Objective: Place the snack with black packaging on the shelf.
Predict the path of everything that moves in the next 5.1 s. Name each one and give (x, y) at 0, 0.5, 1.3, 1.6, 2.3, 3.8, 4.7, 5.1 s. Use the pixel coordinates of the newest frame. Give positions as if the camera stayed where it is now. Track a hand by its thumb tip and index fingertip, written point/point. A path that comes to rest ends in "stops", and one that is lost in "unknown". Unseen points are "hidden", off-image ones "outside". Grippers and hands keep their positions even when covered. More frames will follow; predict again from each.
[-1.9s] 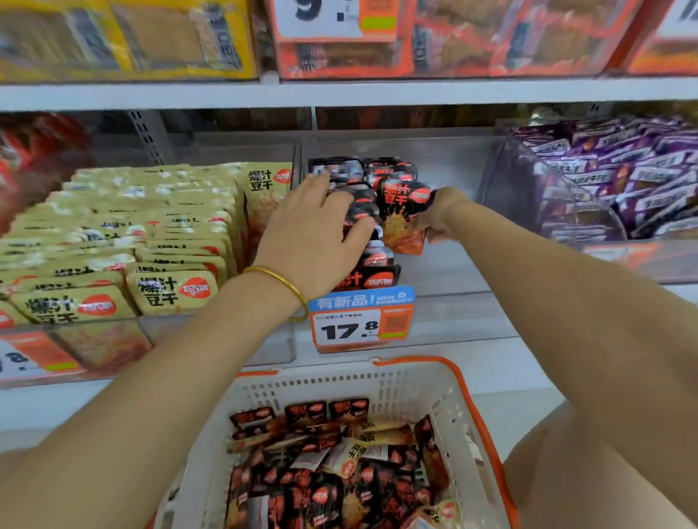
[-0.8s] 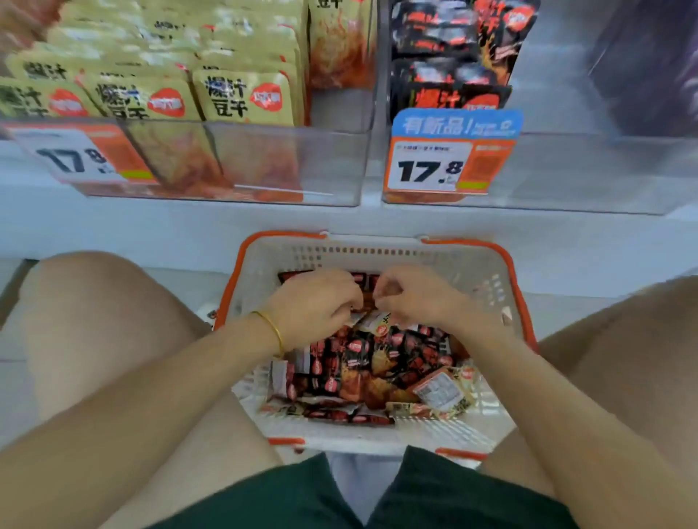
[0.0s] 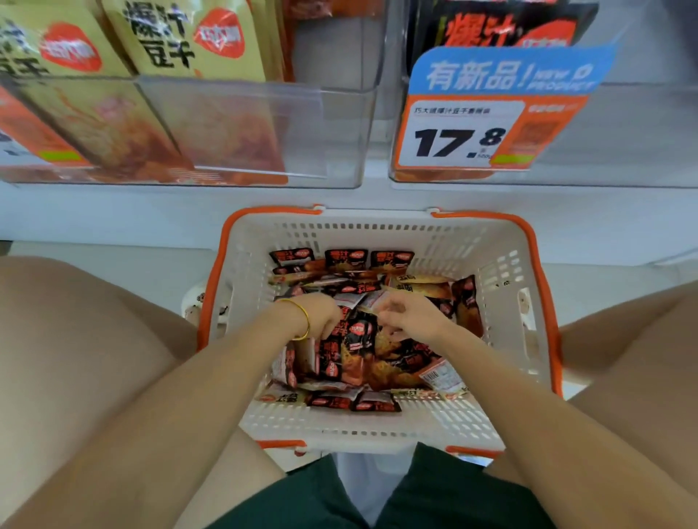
black and orange snack packet: (357, 347) (441, 344) outside outside outside outside hidden hidden
black and orange snack packet: hidden hidden hidden hidden hidden (483, 323) outside outside
left hand: (319, 328)/(323, 339) (380, 285)/(423, 285) outside outside (522, 141)/(551, 99) (446, 236)/(475, 226) outside outside
right hand: (379, 313)/(374, 313) (442, 330)/(443, 318) outside outside outside (494, 311)/(474, 293) outside outside

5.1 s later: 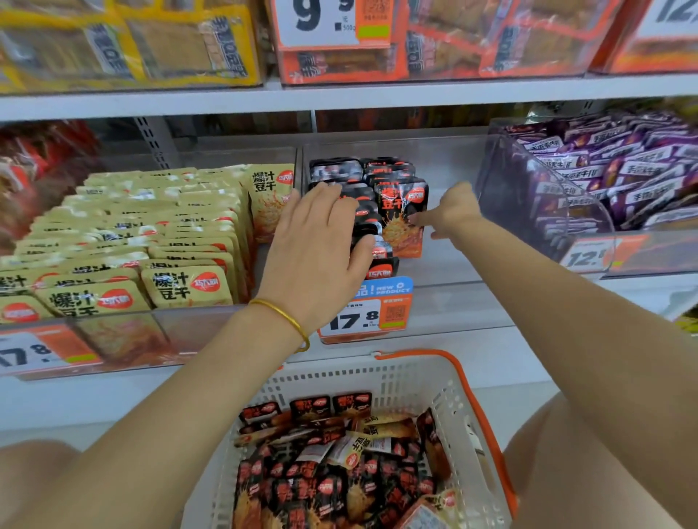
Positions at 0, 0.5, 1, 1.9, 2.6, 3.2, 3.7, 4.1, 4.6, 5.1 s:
black and orange snack packet: hidden hidden hidden (415, 415) (416, 236) (405, 225) stops
left hand: (368, 234)/(350, 207) (319, 433)/(328, 426) (288, 441)/(294, 443) (403, 379)/(392, 368) (408, 274)/(354, 216) (404, 272)/(356, 217) (295, 443)/(302, 438) (311, 471)/(326, 443) (327, 418)/(328, 424) (370, 401)/(385, 384)
right hand: (407, 216)/(440, 200) (363, 425)/(363, 424) outside/(320, 513) (420, 419)/(412, 397) (419, 242)/(423, 227) (416, 226)/(440, 213) (362, 425)/(362, 424) (373, 438)/(370, 438) (377, 402)/(368, 403) (425, 429)/(409, 408)

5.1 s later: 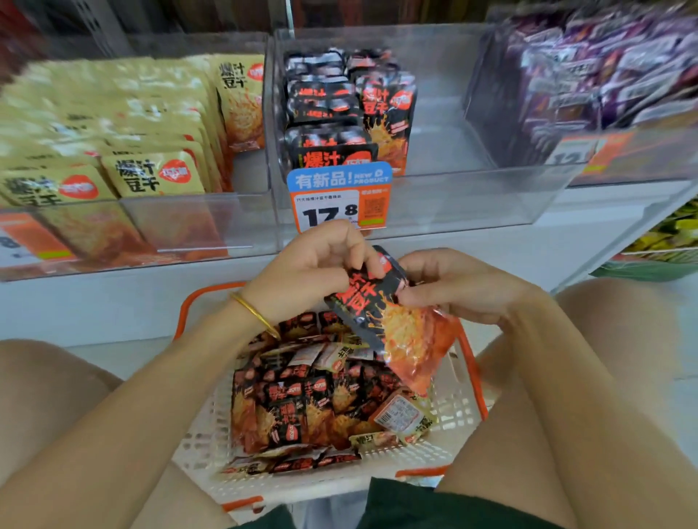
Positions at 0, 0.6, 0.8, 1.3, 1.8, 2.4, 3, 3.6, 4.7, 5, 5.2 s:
black and orange snack packet: (395, 321) (402, 142) (392, 138) (384, 121) (384, 121) (384, 121) (384, 121) (384, 121) hidden hidden hidden
black and orange snack packet: hidden hidden hidden hidden hidden hidden (351, 333) (443, 80) (391, 130) stops
left hand: (348, 282)/(361, 264) (375, 158)/(332, 120) (374, 163)/(331, 130) (371, 168)/(353, 127) (298, 325)/(300, 322) (305, 325)/(309, 322) (345, 311)/(341, 308) (355, 118)/(335, 99) (371, 200)/(376, 182) (339, 327)/(339, 330) (327, 339)/(330, 340)
right hand: (399, 307)/(386, 294) (407, 148)/(407, 129) (393, 138)/(408, 121) (419, 110)/(445, 85) (377, 337)/(377, 340) (354, 375)/(355, 374) (366, 306)/(362, 292) (444, 102)/(440, 76) (419, 144)/(455, 112) (380, 322)/(379, 324) (370, 373)/(371, 382)

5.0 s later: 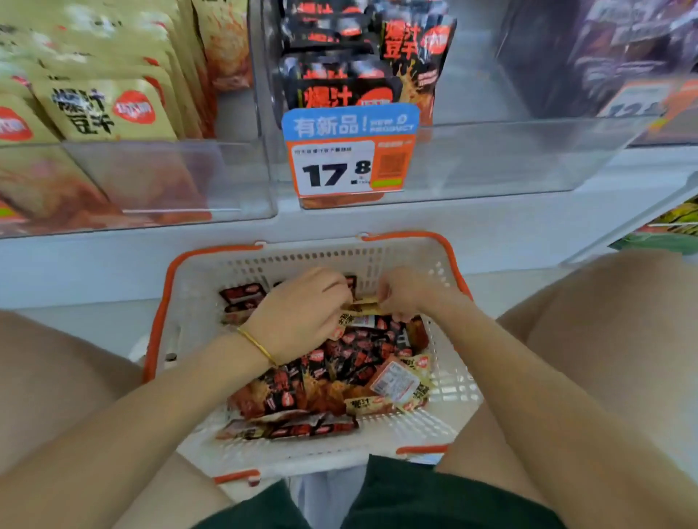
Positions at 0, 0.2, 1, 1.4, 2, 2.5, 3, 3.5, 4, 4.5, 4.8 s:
black and orange snack packet: hidden hidden (351, 337) (423, 245) (429, 91) (406, 83) (413, 75) stops
black and orange snack packet: hidden hidden hidden hidden hidden hidden hidden hidden (341, 354) (396, 253) outside
left hand: (340, 307)/(340, 309) (327, 317)/(329, 317) (348, 321)/(344, 295) (426, 235)/(398, 238) (404, 104)/(340, 33) (402, 101)/(338, 36) (364, 194)/(375, 167) (305, 301)/(310, 300) (323, 318)/(326, 301) (403, 255)/(378, 245) (403, 70)/(377, 22)
right hand: (384, 299)/(383, 301) (370, 348)/(371, 358) (357, 293)/(359, 299) (429, 267)/(414, 234) (435, 114)/(441, 86) (400, 107)/(433, 94) (428, 153)/(462, 138) (349, 356)/(352, 344) (351, 322)/(366, 322) (414, 272)/(399, 244) (541, 30)/(553, 6)

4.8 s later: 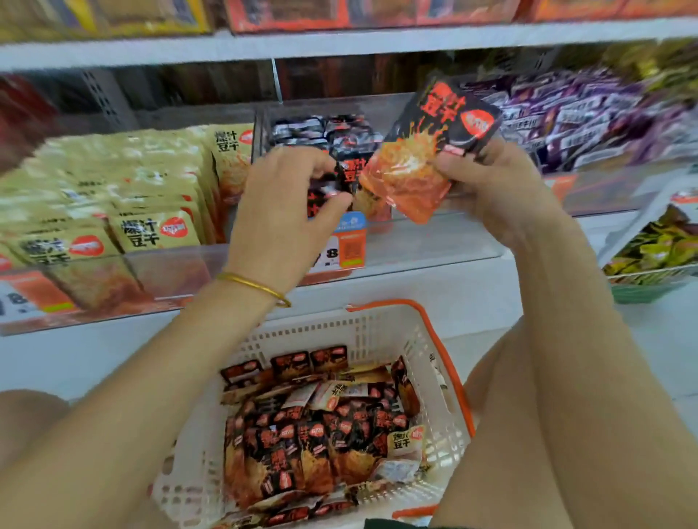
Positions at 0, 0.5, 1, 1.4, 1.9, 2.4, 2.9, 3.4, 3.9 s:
black and orange snack packet: (429, 149) (373, 193) (367, 190) (367, 183) (367, 183) (367, 183) (367, 183) hidden hidden
black and orange snack packet: hidden hidden hidden hidden hidden (340, 381) (388, 268) (382, 195) (372, 197)
left hand: (347, 194)/(330, 168) (345, 235)/(309, 166) (349, 235)/(318, 174) (338, 358)/(338, 339) (313, 375)/(312, 379) (339, 380)/(333, 365) (376, 261)/(367, 264) (353, 235)/(321, 192) (353, 238)/(319, 192)
right hand: (431, 163)/(434, 152) (382, 204)/(388, 196) (384, 179)/(411, 160) (363, 338)/(369, 338) (383, 418)/(382, 413) (346, 363)/(361, 358) (394, 278)/(391, 264) (386, 212)/(393, 197) (361, 211)/(382, 199)

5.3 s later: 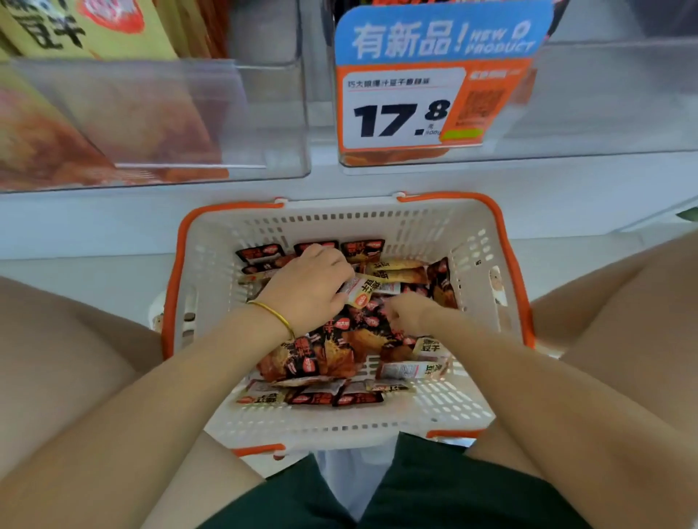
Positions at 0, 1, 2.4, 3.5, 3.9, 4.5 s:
black and orange snack packet: hidden hidden hidden hidden (405, 300) outside
left hand: (350, 286)/(352, 276) (616, 17)/outside (482, 213)/(509, 150) (348, 285)/(354, 267) (400, 296)/(392, 274) outside
right hand: (400, 319)/(399, 324) outside (575, 48)/(697, 42) (400, 306)/(396, 310) (408, 264)/(423, 275) outside

